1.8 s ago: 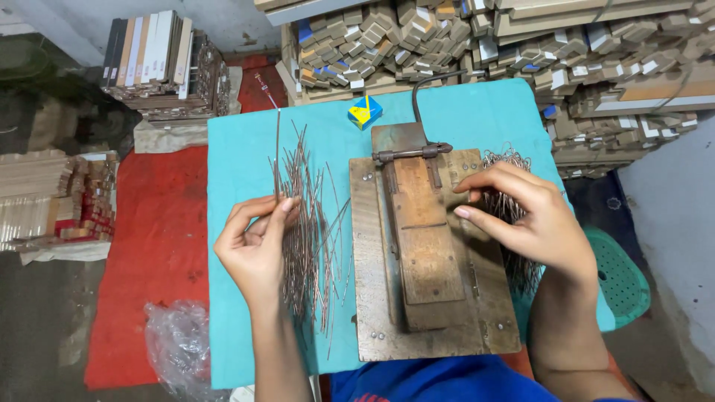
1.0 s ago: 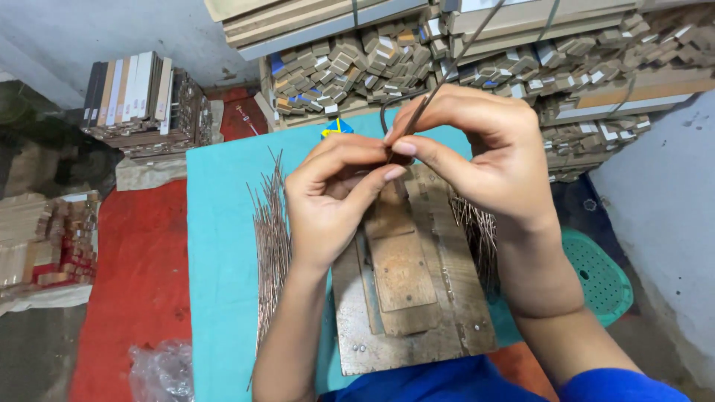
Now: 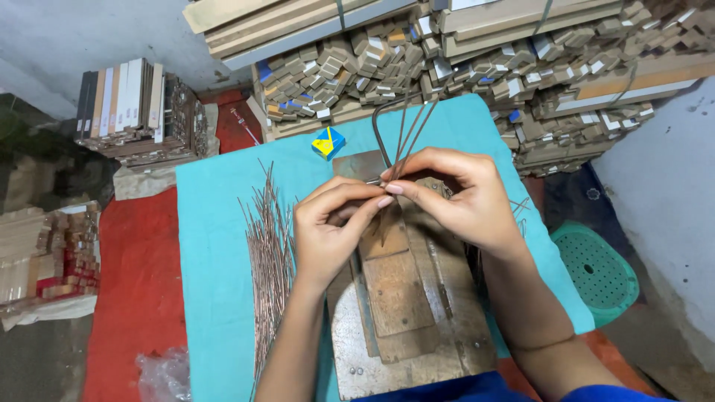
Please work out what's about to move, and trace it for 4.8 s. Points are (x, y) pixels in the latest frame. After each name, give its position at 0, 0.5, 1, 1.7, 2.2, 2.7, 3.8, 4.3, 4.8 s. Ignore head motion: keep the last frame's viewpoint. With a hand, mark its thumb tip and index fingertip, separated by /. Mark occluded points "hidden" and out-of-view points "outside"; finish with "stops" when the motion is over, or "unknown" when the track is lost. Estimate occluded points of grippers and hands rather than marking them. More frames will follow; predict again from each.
curved metal bender lever: (374, 122) (374, 122) (374, 122) (374, 122) hidden hidden (371, 64) (477, 264) (469, 217)
small bunch of copper wires: (399, 165) (402, 151) (393, 151) (390, 166) (373, 115) (360, 141) (359, 154) (371, 223) (370, 228)
left hand: (386, 200)/(384, 192) (290, 227)/(287, 219) (277, 270)/(261, 253) (376, 227)/(376, 215) (354, 225)/(342, 188) (355, 261)/(351, 228) (385, 267)/(379, 215) (341, 301)/(332, 228) (386, 312)/(376, 242)
right hand: (386, 188)/(394, 184) (397, 157)/(403, 154) (389, 161)/(392, 161) (381, 177)/(376, 163) (366, 123)/(367, 118) (357, 142)/(355, 141) (345, 32)/(352, 41) (439, 295)/(456, 266) (411, 267)/(449, 227)

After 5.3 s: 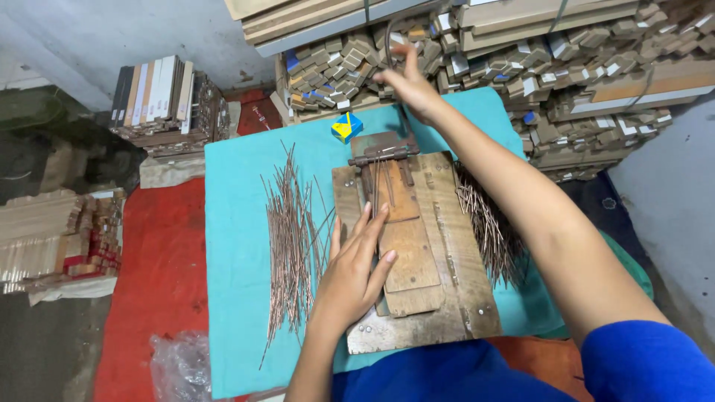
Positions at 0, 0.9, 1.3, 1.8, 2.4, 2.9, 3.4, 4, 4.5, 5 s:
curved metal bender lever: (394, 74) (391, 110) stops
small bunch of copper wires: (381, 184) (464, 77) (478, 175) hidden hidden hidden hidden hidden hidden hidden
small bunch of copper wires: hidden hidden hidden hidden (271, 223) (358, 169) (422, 132) (404, 137) (404, 107) (383, 82)
left hand: (395, 255)/(385, 210) (306, 248)/(290, 223) (309, 259)/(277, 244) (294, 255)/(291, 256) (270, 255)/(271, 260) (346, 208)/(346, 209) (392, 186)/(390, 178) (387, 198)/(390, 189) (384, 188)/(388, 169) (349, 177)/(355, 156)
right hand: (374, 77)/(391, 48) (467, 56)/(467, 53) (478, 154)/(476, 152) (472, 160)/(471, 147) (471, 202)/(467, 189) (409, 203)/(394, 174) (395, 158)/(399, 147) (386, 170)/(392, 163) (389, 135)/(391, 129) (380, 92)/(381, 90)

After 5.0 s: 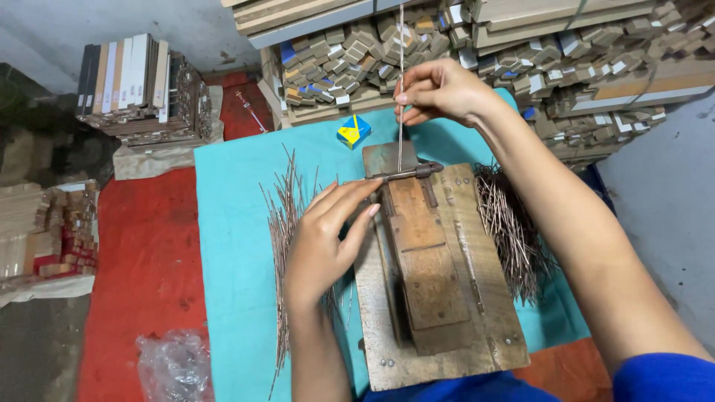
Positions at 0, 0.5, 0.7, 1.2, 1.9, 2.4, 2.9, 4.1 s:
curved metal bender lever: (401, 112) (401, 112) (401, 112) (400, 114) (427, 40) (529, 273) (519, 278) (398, 118)
small bunch of copper wires: (401, 89) (392, 134) (394, 159) (399, 169) (403, 170) (416, 222) (406, 217) (406, 206)
left hand: (375, 210)/(381, 185) (401, 218)/(406, 185) (412, 240)/(420, 203) (424, 266)/(419, 216) (424, 262)/(416, 210) (407, 261)/(416, 215) (415, 254)/(417, 218) (409, 244)/(404, 244)
right hand: (398, 100)/(398, 97) (391, 139)/(390, 133) (398, 168)/(393, 159) (407, 117)/(427, 132) (405, 22)/outside (496, 296)/(502, 279) (470, 312)/(490, 291) (400, 167)/(386, 169)

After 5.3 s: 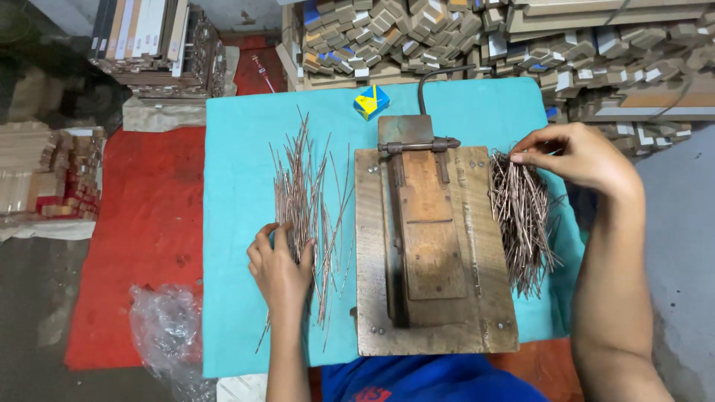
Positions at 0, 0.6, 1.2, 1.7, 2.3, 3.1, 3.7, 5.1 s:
small bunch of copper wires: hidden hidden hidden (277, 193) (286, 139) (449, 133) (474, 82) (462, 90)
left hand: (312, 241)/(289, 225) (300, 242)/(296, 242) (302, 231)/(298, 235) (284, 219)/(284, 223) (309, 168)/(333, 170) (461, 137)/(471, 140) (460, 135)/(472, 111) (431, 179)/(435, 163)
right hand: (515, 159)/(514, 158) (521, 187)/(521, 178) (490, 216)/(491, 204) (490, 222)/(488, 210) (459, 217)/(450, 192) (507, 181)/(504, 145) (474, 91)/(464, 94) (459, 86)/(455, 79)

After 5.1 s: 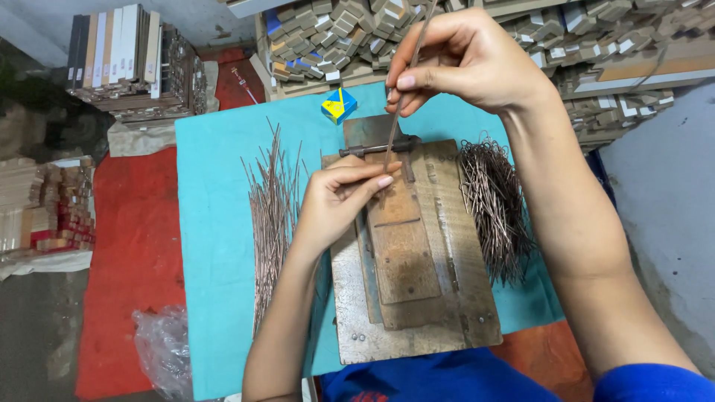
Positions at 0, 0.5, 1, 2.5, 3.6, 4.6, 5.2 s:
curved metal bender lever: (386, 91) (386, 91) (386, 91) (388, 87) (479, 263) (389, 79) (379, 89)
small bunch of copper wires: (404, 89) (385, 97) (393, 59) (379, 134) (390, 202) (384, 183) (382, 147)
left hand: (389, 181)/(392, 164) (385, 175)/(387, 166) (355, 180)/(359, 163) (395, 232)/(398, 183) (396, 236)/(392, 189) (391, 227)/(382, 226) (369, 185)/(367, 185)
right hand: (397, 86)/(393, 79) (381, 80)/(373, 78) (392, 22)/(393, 23) (373, 81)/(402, 117) (448, 312)/(456, 287) (367, 73)/(387, 66) (391, 114)/(380, 106)

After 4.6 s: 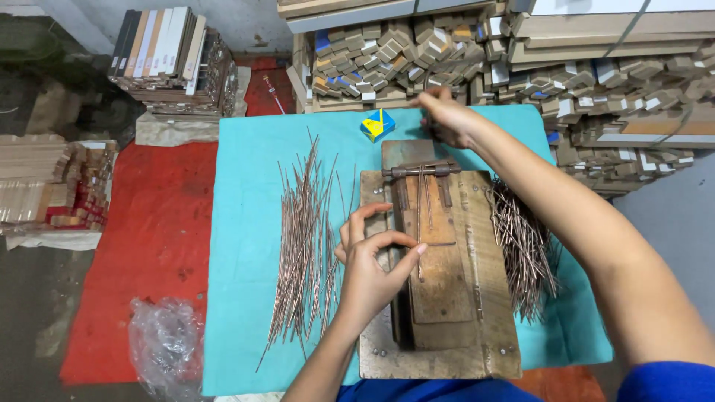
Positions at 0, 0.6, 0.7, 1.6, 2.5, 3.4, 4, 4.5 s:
small bunch of copper wires: (423, 207) (421, 172) (424, 151) hidden hidden hidden hidden hidden
small bunch of copper wires: hidden hidden hidden hidden (376, 167) (466, 150) (482, 124) (458, 150)
single copper wire: hidden hidden hidden hidden hidden (436, 136) (382, 119) (391, 140)
left hand: (426, 250)/(416, 248) (408, 207)/(405, 206) (384, 197)/(380, 188) (301, 242)/(299, 246) (364, 227)/(366, 223) (431, 173)/(436, 166) (391, 176)/(396, 166) (394, 183)/(400, 173)
right hand: (409, 100)/(426, 95) (433, 141)/(422, 132) (449, 117)/(440, 110) (509, 184)/(494, 159) (381, 198)/(361, 174) (460, 141)/(467, 141) (477, 99)/(488, 118) (443, 161)/(453, 161)

